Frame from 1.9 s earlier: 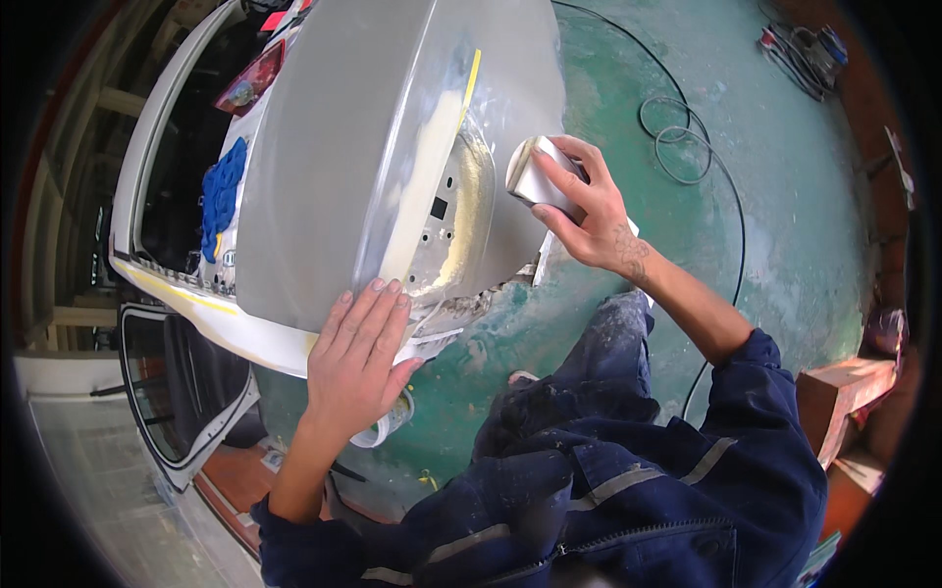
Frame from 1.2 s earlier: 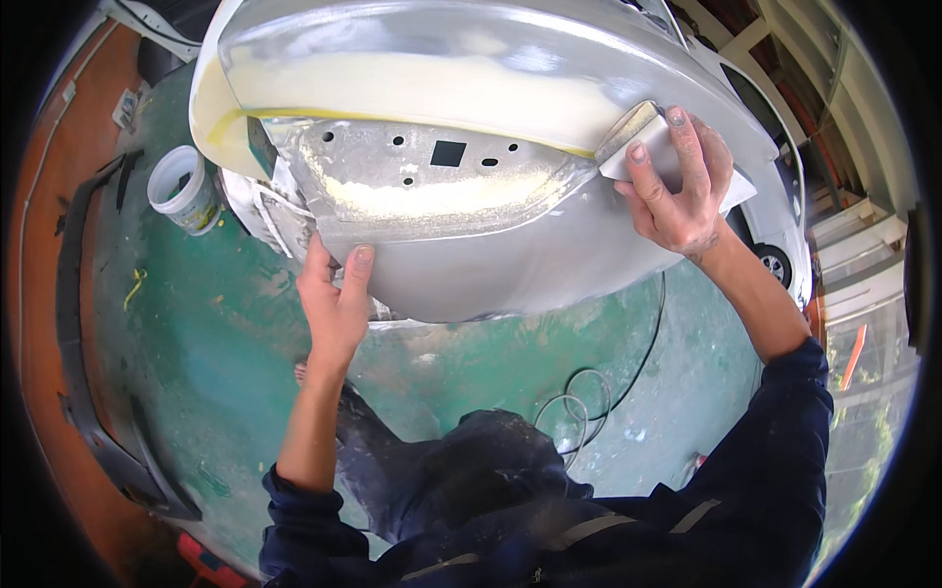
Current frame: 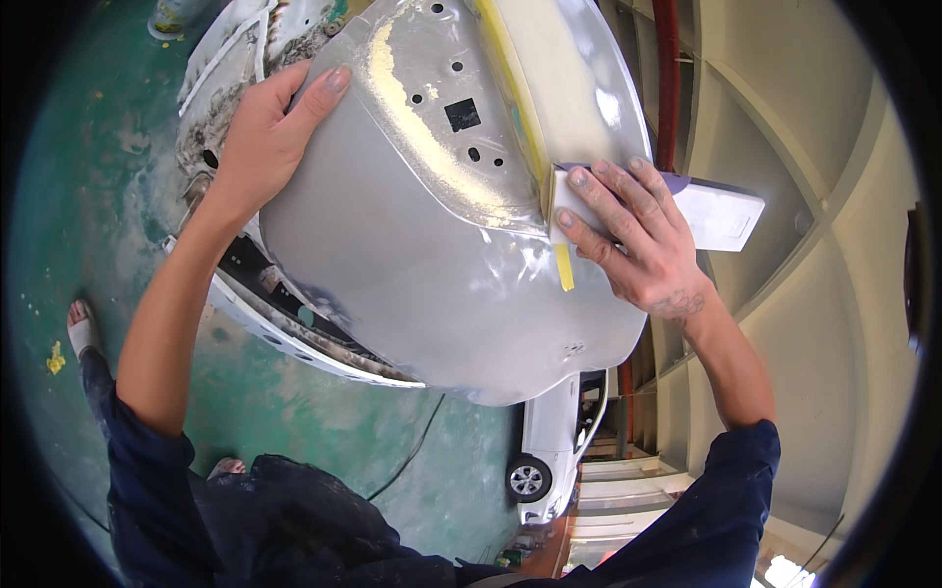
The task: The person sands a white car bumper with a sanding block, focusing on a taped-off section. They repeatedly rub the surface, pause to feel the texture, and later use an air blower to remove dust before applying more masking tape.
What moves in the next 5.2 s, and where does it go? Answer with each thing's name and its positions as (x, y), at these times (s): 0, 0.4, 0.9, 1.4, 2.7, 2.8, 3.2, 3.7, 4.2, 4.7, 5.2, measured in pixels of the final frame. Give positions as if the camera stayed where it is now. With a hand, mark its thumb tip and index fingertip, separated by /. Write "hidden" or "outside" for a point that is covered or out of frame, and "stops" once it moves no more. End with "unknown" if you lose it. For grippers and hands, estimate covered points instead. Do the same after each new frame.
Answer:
white and purple sanding block: (655, 209) (648, 177) (649, 190) (638, 153) (591, 3) outside outside outside (587, 19) (603, 32) (611, 54)
left hand: (341, 78)/(347, 92) (343, 76)/(348, 95) (346, 80)/(350, 101) (350, 88)/(356, 103) (357, 105)/(346, 137) (358, 109)/(346, 140) (360, 112)/(352, 139) (356, 100)/(356, 124) (352, 96)/(351, 120) stops
right hand: (597, 238)/(570, 213) (579, 214)/(554, 186) (577, 226)/(552, 194) (568, 191)/(537, 157) (523, 75)/(484, 26) (508, 49)/(467, 3) (498, 25)/outside (494, 24)/outside (509, 77)/(470, 45) (516, 84)/(478, 46) (530, 103)/(493, 61)

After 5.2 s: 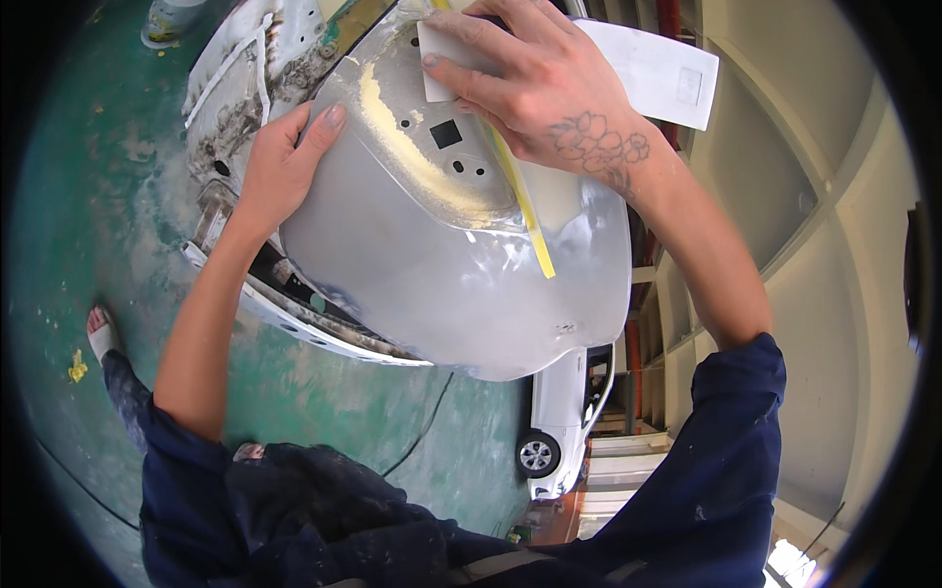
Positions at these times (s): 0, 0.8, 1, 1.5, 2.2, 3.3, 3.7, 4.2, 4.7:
white and purple sanding block: (574, 66) (566, 186) (449, 417) (287, 567) (369, 423) (299, 536) (209, 569) (140, 564) (100, 508)
strip of yellow masking tape: (509, 169) (509, 169) (464, 127) (386, 106) (397, 239) (332, 397) (210, 483) (153, 500) (161, 495)
left hand: (339, 114)/(342, 133) outside outside (314, 135)/(326, 123) (307, 422)/(338, 394) (503, 215)/(578, 207) (436, 22)/outside (528, 196)/(630, 210) outside
right hand: (500, 115)/(464, 82) (537, 243)/(542, 158) (414, 416)/(411, 373) (261, 525)/(264, 511) (303, 413)/(358, 347) (301, 511)/(315, 489) (210, 533)/(213, 529) (147, 529)/(150, 536) (133, 500)/(150, 509)

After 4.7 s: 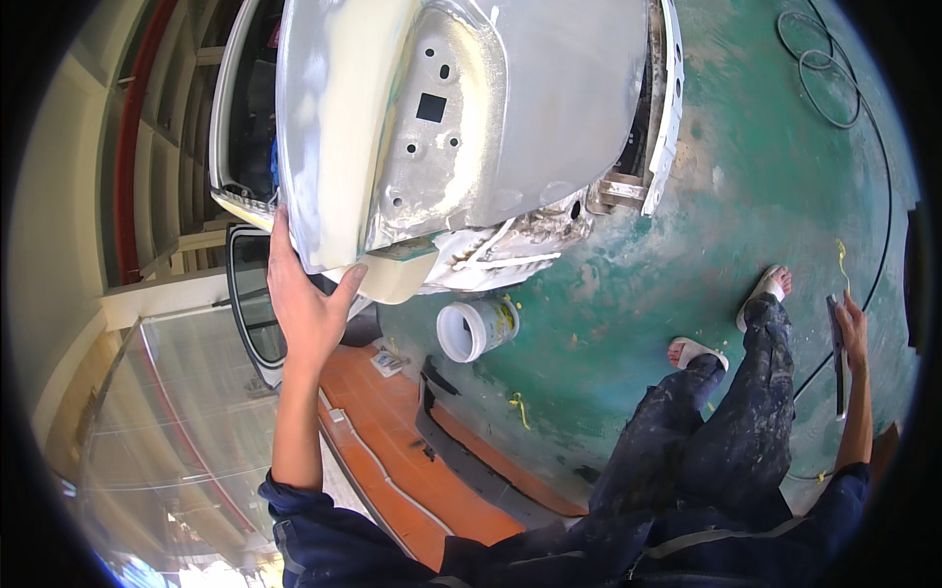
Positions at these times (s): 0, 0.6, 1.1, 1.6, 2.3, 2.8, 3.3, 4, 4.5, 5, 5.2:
white and purple sanding block: (838, 356) (803, 343) (799, 364) (785, 396) (790, 410) (735, 433) (723, 358) (607, 366) (395, 286) (397, 270) (397, 261)
strip of yellow masking tape: (843, 262) (810, 261) (825, 294) (791, 305) stops
left hand: (368, 273)/(273, 214) (368, 191)/(258, 106) outside (373, 106)/outside (373, 43)/outside (368, 158)/(385, 78) (262, 11)/outside (346, 345)/(358, 291) (280, 166)/(270, 92) (280, 170)/(266, 99) (273, 171)/(265, 102)
right hand: (841, 305)/(851, 286) (817, 295)/(834, 274) (808, 322)/(815, 310) (794, 351)/(807, 329) (801, 367)/(814, 358) (754, 394)/(758, 395) (767, 325)/(781, 312) (621, 326)/(646, 294) (379, 246)/(437, 199) (367, 244)/(424, 194) (373, 238)/(426, 187)

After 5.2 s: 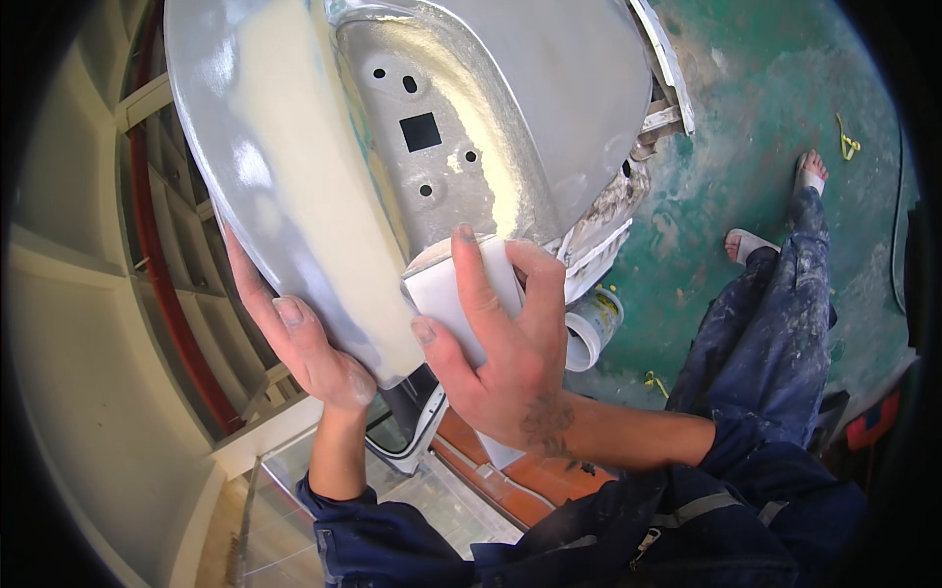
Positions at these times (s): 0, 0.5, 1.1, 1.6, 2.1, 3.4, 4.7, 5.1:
white and purple sanding block: (474, 331) (457, 295) (440, 222) (415, 161) (380, 140) (366, 103) (453, 184) (389, 148)
left hand: (274, 301)/(235, 230) (280, 304)/(237, 241) (298, 325)/(243, 270) (319, 344)/(257, 299) (336, 367)/(277, 322) (331, 357)/(282, 331) (315, 383)/(265, 351) (323, 371)/(273, 338)
right hand: (432, 317)/(461, 228) (417, 273)/(439, 175) (402, 230)/(423, 125) (394, 181)/(410, 87) (342, 192)/(382, 80) (316, 157)/(366, 51) (423, 245)/(451, 128) (354, 204)/(386, 91)

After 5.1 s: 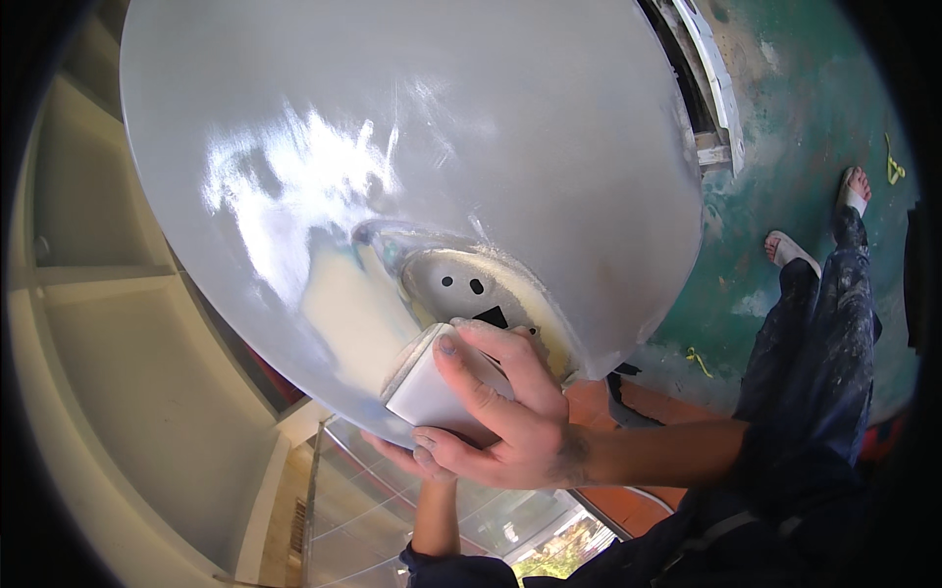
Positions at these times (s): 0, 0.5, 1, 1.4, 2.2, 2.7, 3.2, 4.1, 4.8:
white and purple sanding block: (453, 394) (404, 366) (471, 434) (674, 461) (861, 389) (870, 407) (870, 414) (773, 512) (814, 499)
left hand: (411, 451)/(361, 415) (418, 452)/(360, 404) (407, 438)/(340, 389) (354, 296)/(312, 212) (388, 334)/(346, 264) (559, 461)/(544, 440) (702, 422)/(709, 406) (339, 357)/(332, 345) unknown
right hand: (434, 428)/(439, 344) (393, 391)/(380, 308) (431, 414)/(431, 348) (649, 428)/(648, 381) (896, 336)/(892, 308) unknown

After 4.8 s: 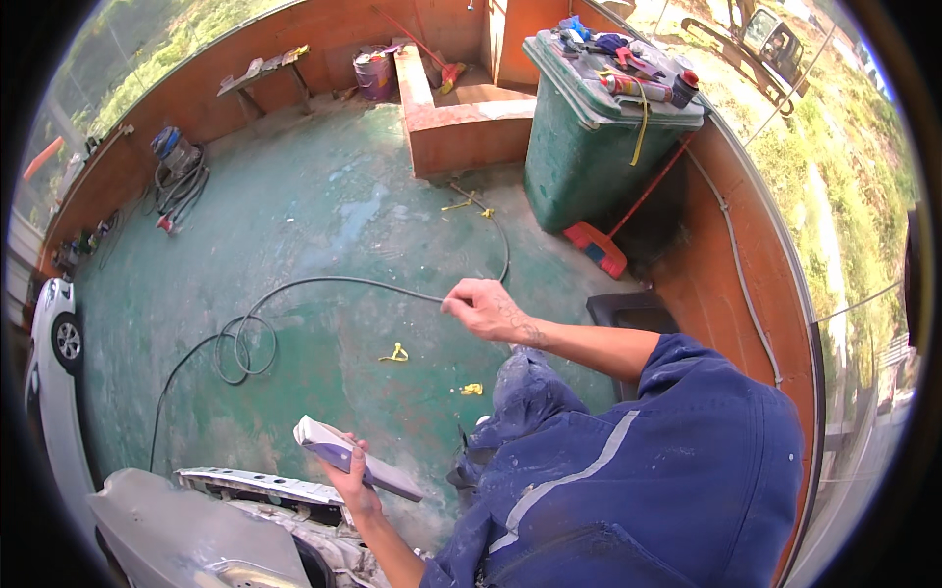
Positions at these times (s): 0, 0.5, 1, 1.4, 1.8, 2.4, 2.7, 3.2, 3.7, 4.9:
white and purple sanding block: (358, 459) (441, 360) (442, 237) (423, 213) (451, 278) (417, 287) (330, 316) (169, 325) (100, 290) (175, 456)
red air blow gun: (633, 62) (633, 62) (550, 174) (481, 266) (522, 381) (521, 380) (427, 382) (317, 456) (244, 428) (98, 454)
long black air hose: (250, 341) (250, 341) (250, 341) (250, 341) (401, 301) (304, 260) (205, 268) (135, 252) (100, 249) (127, 369)
left hand: (352, 451)/(330, 431) (410, 343)/(422, 338) (423, 208)/(438, 203) (402, 200)/(422, 195) (424, 296)/(437, 284) (389, 314)/(395, 297) (283, 363)/(296, 317) (126, 387)/(139, 343) (73, 338)/(84, 306) (164, 481)/(171, 470)
right hand: (447, 308)/(450, 308) (565, 86)/(570, 88) unknown

